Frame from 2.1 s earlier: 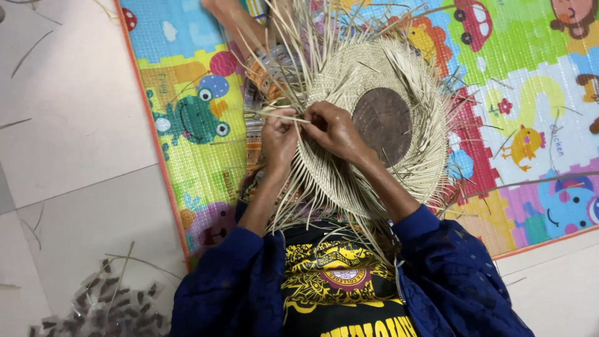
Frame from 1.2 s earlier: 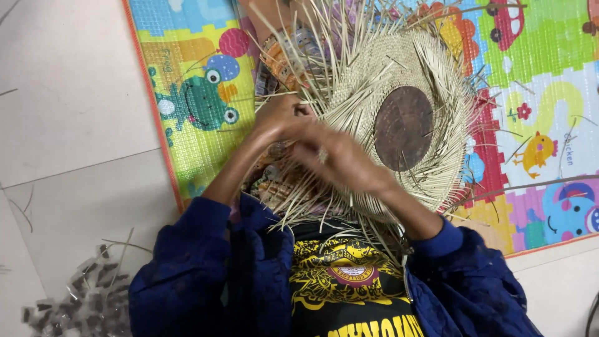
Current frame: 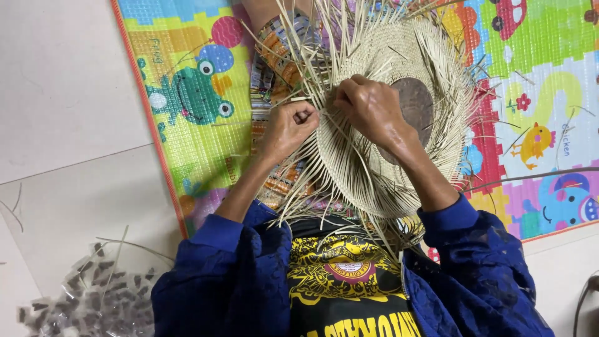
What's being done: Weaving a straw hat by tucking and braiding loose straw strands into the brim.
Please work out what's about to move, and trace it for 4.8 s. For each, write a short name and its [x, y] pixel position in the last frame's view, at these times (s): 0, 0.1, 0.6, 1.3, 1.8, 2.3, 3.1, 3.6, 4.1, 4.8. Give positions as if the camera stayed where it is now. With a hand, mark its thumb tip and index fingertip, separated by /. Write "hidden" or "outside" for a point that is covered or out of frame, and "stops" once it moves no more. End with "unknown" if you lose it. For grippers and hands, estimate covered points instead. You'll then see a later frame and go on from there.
left hand: [316, 119]/[317, 118] [318, 117]/[317, 118] [313, 117]/[313, 117] [309, 108]/[312, 115] [311, 109]/[311, 102] [311, 107]/[317, 113] [314, 105]/[315, 101] [316, 100]/[310, 97] [317, 106]/[301, 103] [318, 108]/[309, 102]
right hand: [341, 100]/[344, 100] [342, 94]/[347, 94] [321, 115]/[316, 113] [319, 111]/[314, 105] [319, 100]/[319, 91] [327, 118]/[319, 113] [324, 101]/[321, 95] [326, 127]/[327, 124] [332, 107]/[327, 103] [329, 111]/[323, 103]

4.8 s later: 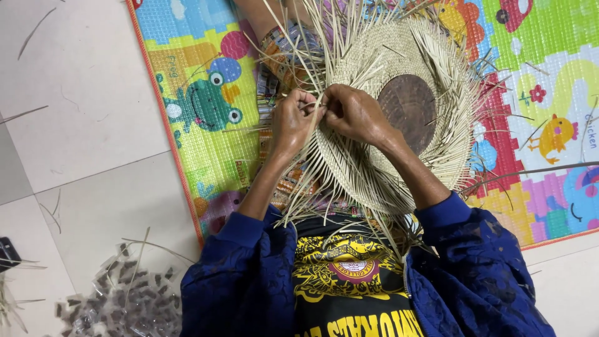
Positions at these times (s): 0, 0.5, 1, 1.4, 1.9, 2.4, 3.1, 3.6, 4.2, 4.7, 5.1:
left hand: [323, 109]/[314, 104] [323, 110]/[315, 108] [308, 104]/[311, 110] [318, 110]/[316, 109] [310, 108]/[309, 106] [314, 112]/[316, 111] [310, 110]/[315, 114] [314, 106]/[313, 111] [313, 106]/[313, 101] [313, 103]/[315, 107] [310, 100]/[312, 101]
right hand: [333, 112]/[328, 104] [340, 122]/[327, 110] [324, 109]/[327, 103] [326, 106]/[328, 99] [315, 115]/[324, 118] [343, 88]/[347, 93] [321, 112]/[323, 108] [323, 99]/[321, 96] [320, 102]/[325, 97] [322, 99]/[322, 93] [330, 79]/[325, 72]

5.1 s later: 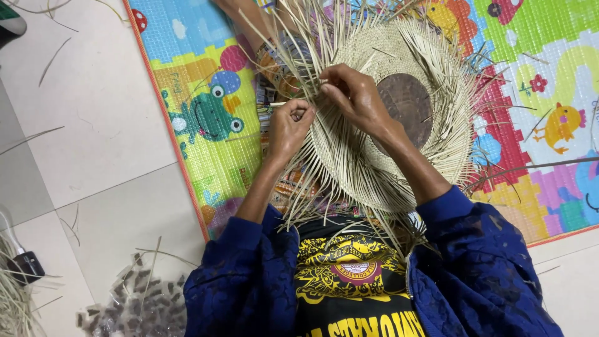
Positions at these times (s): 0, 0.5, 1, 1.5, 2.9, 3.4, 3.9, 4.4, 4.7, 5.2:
left hand: [309, 108]/[311, 109] [313, 107]/[314, 105] [319, 104]/[316, 116] [323, 105]/[327, 102] [226, 109]/[196, 103] [314, 113]/[310, 111] [315, 115]/[310, 116] [317, 110]/[311, 108] [315, 112]/[312, 111] [314, 108]/[305, 104]
right hand: [324, 88]/[320, 81] [324, 113]/[326, 105] [330, 117]/[326, 114] [336, 103]/[332, 91] [319, 113]/[324, 101] [325, 113]/[322, 106] [324, 112]/[319, 104] [325, 110]/[318, 101] [325, 112]/[314, 101] [318, 123]/[319, 124]

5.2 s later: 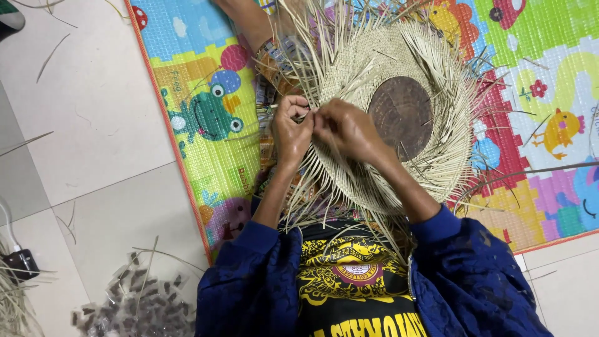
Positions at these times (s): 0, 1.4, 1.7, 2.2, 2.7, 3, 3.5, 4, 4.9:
left hand: [314, 108]/[306, 104] [316, 116]/[316, 114] [315, 115]/[318, 117] [317, 118]/[314, 122] [318, 116]/[320, 116] [317, 111]/[321, 113] [318, 111]/[319, 109] [318, 109]/[318, 103] [318, 106]/[320, 116]
right hand: [319, 124]/[320, 124] [324, 120]/[332, 118] [330, 110]/[333, 108] [355, 77]/[369, 83] [323, 112]/[328, 106] [328, 123]/[326, 120] [324, 104]/[325, 95] [323, 111]/[324, 103] [329, 118]/[329, 114]

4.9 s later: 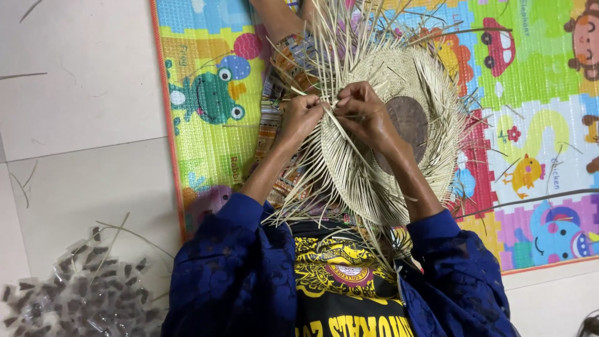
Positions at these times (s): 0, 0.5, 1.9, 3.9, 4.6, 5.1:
left hand: [325, 106]/[324, 116] [330, 106]/[323, 110] [324, 114]/[321, 117] [327, 104]/[319, 112] [320, 97]/[321, 108] [326, 120]/[323, 118]
right hand: [336, 118]/[336, 114] [322, 191]/[311, 169] [355, 12]/outside outside [327, 130]/[326, 128] [340, 116]/[333, 108]

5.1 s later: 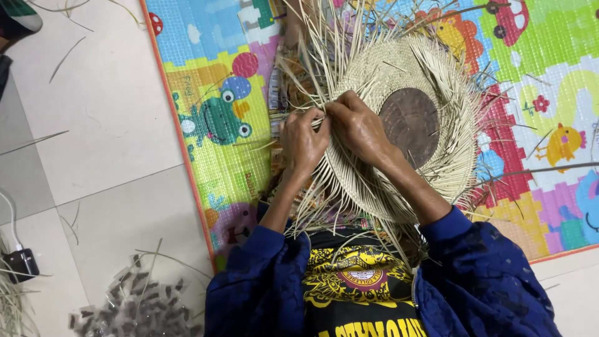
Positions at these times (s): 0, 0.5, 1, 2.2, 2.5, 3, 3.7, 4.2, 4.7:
left hand: [324, 121]/[321, 120] [310, 119]/[311, 121] [319, 132]/[317, 126] [310, 120]/[315, 124] [316, 123]/[318, 122] [319, 118]/[318, 120] [310, 118]/[314, 120] [313, 125]/[310, 126] [310, 121]/[311, 123]
right hand: [337, 115]/[327, 109] [323, 123]/[327, 118] [332, 118]/[333, 113] [331, 117]/[333, 115] [335, 112]/[341, 111] [334, 120]/[320, 117] [322, 129]/[320, 125] [316, 105]/[314, 105] [318, 109]/[314, 102]

